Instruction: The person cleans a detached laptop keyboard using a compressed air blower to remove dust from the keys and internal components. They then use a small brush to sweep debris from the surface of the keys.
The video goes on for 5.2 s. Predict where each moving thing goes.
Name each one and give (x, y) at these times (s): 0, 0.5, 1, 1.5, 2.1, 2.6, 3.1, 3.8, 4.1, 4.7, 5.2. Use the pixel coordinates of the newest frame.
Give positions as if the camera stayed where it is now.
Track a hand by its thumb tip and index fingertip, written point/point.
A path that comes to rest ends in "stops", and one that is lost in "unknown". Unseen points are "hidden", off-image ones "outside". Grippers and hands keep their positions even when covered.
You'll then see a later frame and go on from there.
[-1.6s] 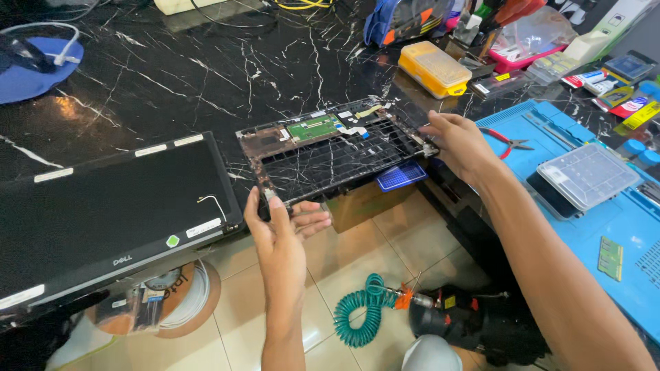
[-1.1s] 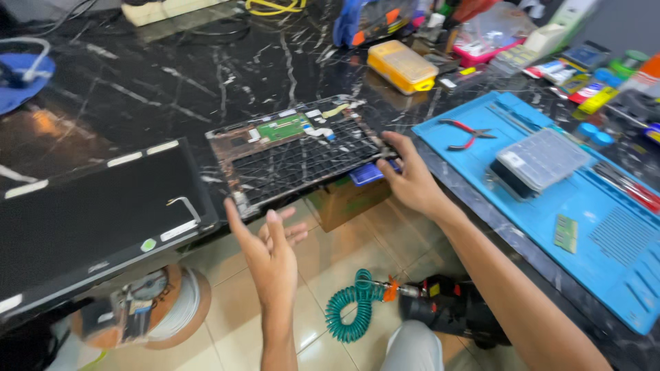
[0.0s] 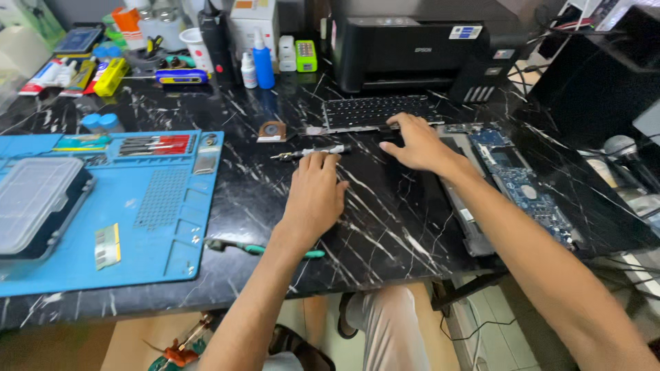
black laptop keyboard: (379, 111) (377, 109) (373, 113) (362, 112) (354, 141) (370, 201) (350, 227) (349, 231) (349, 231) (347, 225) (342, 228)
grey and white precision screwdriver: (315, 151) (312, 153) (302, 161) (299, 171) (271, 169) (270, 177) stops
green and grey toothbrush: (260, 249) (260, 249) (260, 249) (260, 249) (260, 249) (272, 248) (263, 283) (386, 300) (383, 290) (402, 238) (402, 241)
left hand: (347, 190)/(339, 164) (334, 168)/(334, 156) (327, 180)/(331, 171) (312, 198)/(318, 192) (277, 208)/(286, 197) (305, 259)/(308, 252) (295, 301)/(310, 290) (425, 340)/(428, 350) (414, 338)/(423, 336) (321, 274)/(306, 217) (322, 284)/(304, 220)
right hand: (379, 151)/(385, 125) (355, 141)/(365, 99) (359, 149)/(356, 105) (349, 149)/(336, 100) (345, 184)/(326, 124) (356, 247)/(343, 179) (336, 283)/(323, 204) (383, 284)/(406, 310) (385, 273)/(382, 282) (408, 246)/(413, 244) (411, 253)/(413, 247)

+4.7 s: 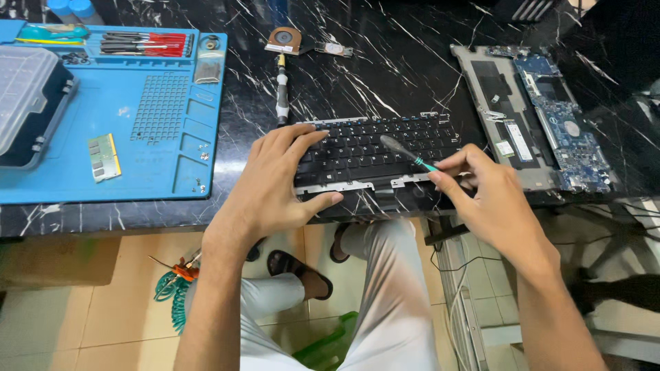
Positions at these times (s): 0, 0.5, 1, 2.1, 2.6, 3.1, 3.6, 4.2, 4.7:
grey and white precision screwdriver: (282, 91) (282, 91) (282, 91) (282, 91) (282, 91) (282, 91) (282, 91) (276, 81) (384, 102)
green and grey toothbrush: (433, 169) (432, 173) (388, 181) (463, 131) (452, 128) (447, 132) (391, 99) (372, 81) (372, 81)
left hand: (341, 203)/(326, 140) (342, 214)/(324, 144) (330, 220)/(321, 138) (327, 209)/(310, 132) (326, 204)/(312, 134) (312, 205)/(309, 133) (289, 130)/(279, 110) (275, 102)/(270, 110) (375, 150)/(359, 122)
right hand: (435, 180)/(439, 178) (438, 187)/(440, 181) (395, 188)/(399, 188) (452, 151)/(462, 146) (441, 153)/(461, 152) (439, 158)/(459, 152) (389, 104)/(389, 97) (390, 90)/(390, 73) (392, 104)/(382, 86)

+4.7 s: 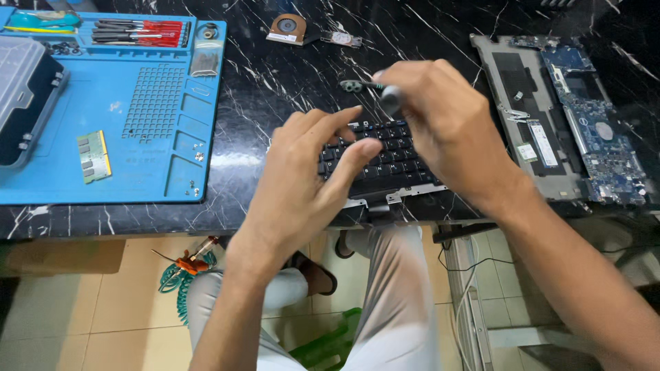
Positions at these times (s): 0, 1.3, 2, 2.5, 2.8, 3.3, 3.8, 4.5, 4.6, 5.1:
grey and white precision screwdriver: (390, 99) (414, 99) (407, 96) (410, 91) (405, 94) (386, 102) (397, 92) (395, 98) (391, 98) (382, 90)
left hand: (377, 155)/(361, 121) (348, 198)/(314, 127) (348, 198)/(315, 129) (349, 199)/(316, 130) (348, 199)/(315, 130) (348, 200)/(317, 130) (348, 201)/(321, 133) (347, 195)/(338, 144) stops
right hand: (398, 101)/(387, 81) (412, 104)/(441, 81) (405, 102)/(433, 75) (410, 98)/(440, 71) (403, 100)/(433, 73) (378, 123)/(396, 101) (395, 112)/(414, 79) (393, 115)/(413, 90) (389, 115)/(408, 92) (366, 108)/(389, 83)

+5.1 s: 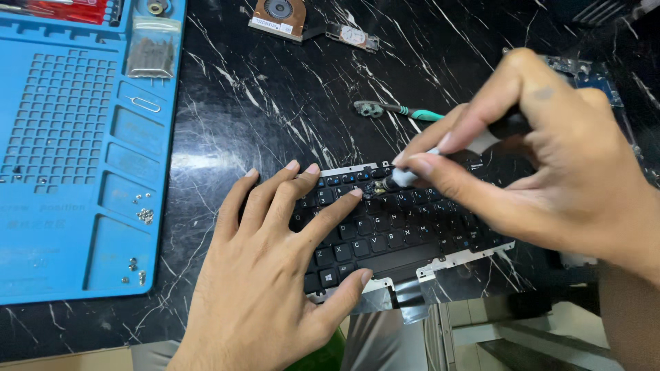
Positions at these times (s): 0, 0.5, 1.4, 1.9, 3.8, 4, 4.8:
black laptop keyboard: (389, 225) (388, 220) (387, 209) (390, 215) (395, 226) (399, 224) (404, 223)
grey and white precision screwdriver: (449, 153) (477, 130) (495, 167) (535, 216) (562, 179) (548, 152) (553, 159)
left hand: (369, 278)/(359, 200) (369, 284)/(367, 222) (368, 244)/(373, 217) (375, 272)/(367, 218) (358, 289)/(337, 181) (359, 285)/(339, 182) (364, 284)/(345, 185)
right hand: (415, 169)/(461, 143) (470, 116)/(523, 111) (522, 148)/(547, 140) (564, 196)/(548, 209) (513, 211)/(548, 173) (552, 155)/(537, 136) (559, 174)/(555, 145)

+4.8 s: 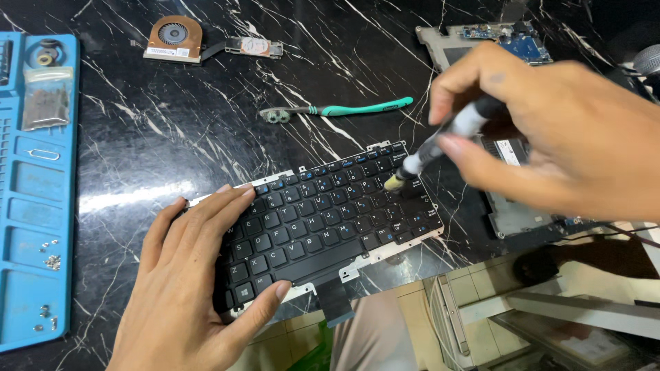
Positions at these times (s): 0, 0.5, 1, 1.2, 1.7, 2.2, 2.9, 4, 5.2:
grey and white precision screwdriver: (445, 138) (443, 147) (446, 154) (454, 154) (453, 157) (530, 210) (501, 289) (449, 317) (383, 271)
left hand: (284, 293)/(251, 199) (283, 294)/(252, 201) (284, 292)/(260, 208) (286, 291)/(261, 209) (285, 292)/(261, 210) (285, 287)/(263, 211) outside outside (26, 306)/(28, 299)
right hand: (453, 153)/(444, 124) (448, 160)/(446, 135) (459, 166)/(455, 144) (440, 179)/(458, 143) (452, 196)/(458, 141) (579, 211)/(602, 202) (577, 306)/(580, 274) (520, 342)/(517, 294) (414, 273)/(436, 258)

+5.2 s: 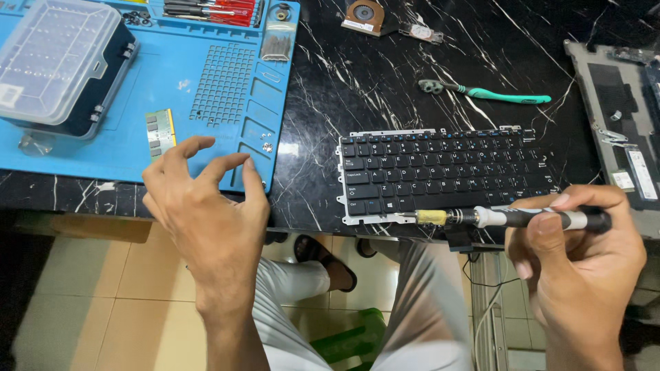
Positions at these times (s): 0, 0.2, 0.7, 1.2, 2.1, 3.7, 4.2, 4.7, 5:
black laptop keyboard: (445, 175) (445, 175) (443, 175) (440, 174) (437, 177) (434, 180) (426, 180) stops
grey and white precision screwdriver: (510, 217) (521, 215) (564, 172) (533, 165) (511, 174) hidden (431, 120) (433, 113) (426, 117)
left hand: (245, 172)/(249, 167) (236, 172)/(239, 162) (360, 207)/(374, 167) (345, 182)/(376, 129) (337, 158)/(361, 124) (399, 183)/(382, 134) (398, 187)/(389, 154) stops
right hand: (548, 218)/(565, 217) (566, 215)/(583, 215) (596, 170)/(624, 174) (559, 155)/(595, 145) (535, 152)/(527, 228) unknown

